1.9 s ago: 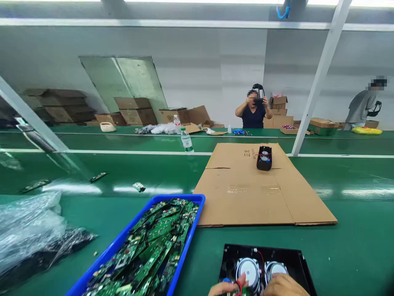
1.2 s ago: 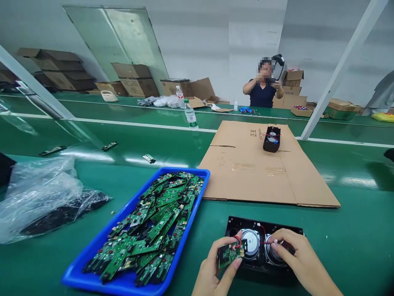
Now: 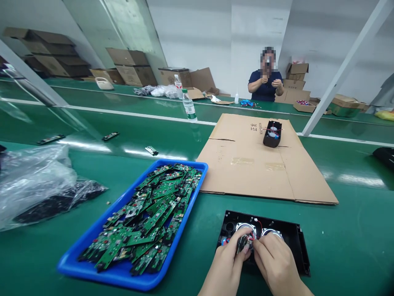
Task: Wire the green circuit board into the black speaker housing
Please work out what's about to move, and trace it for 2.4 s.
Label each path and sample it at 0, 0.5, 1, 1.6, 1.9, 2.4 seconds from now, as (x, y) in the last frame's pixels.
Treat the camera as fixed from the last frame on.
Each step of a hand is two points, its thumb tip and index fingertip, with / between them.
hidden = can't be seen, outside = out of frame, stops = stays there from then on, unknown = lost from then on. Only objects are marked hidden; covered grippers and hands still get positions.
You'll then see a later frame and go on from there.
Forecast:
green circuit board: (244, 244) (245, 246) (242, 240) (246, 235) (246, 235) (248, 239)
left hand: (247, 246)/(254, 231) (244, 248)/(257, 237) (241, 241)/(249, 229) (249, 238)/(251, 242) (250, 238)/(252, 244) (248, 244)/(257, 236)
right hand: (257, 245)/(250, 246) (257, 239)/(249, 236) (258, 230)/(254, 222) (259, 242)/(253, 245) (260, 242)/(253, 248) (258, 241)/(256, 250)

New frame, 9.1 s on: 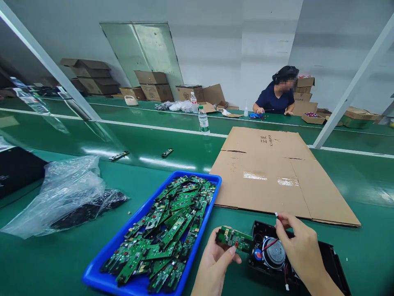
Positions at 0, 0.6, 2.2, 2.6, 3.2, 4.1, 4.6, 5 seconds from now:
green circuit board: (235, 240) (241, 240) (252, 248) (260, 256) (275, 271) (280, 261) (284, 265) (276, 264)
left hand: (236, 243)/(231, 231) (251, 241)/(239, 235) (256, 259)/(252, 233) unknown
right hand: (280, 219)/(276, 218) (259, 248)/(254, 255) (278, 250)/(270, 240) (310, 251)/(295, 254) (304, 262)/(296, 269) (296, 268)/(287, 271) (297, 264)/(288, 258) (309, 260)/(305, 246)

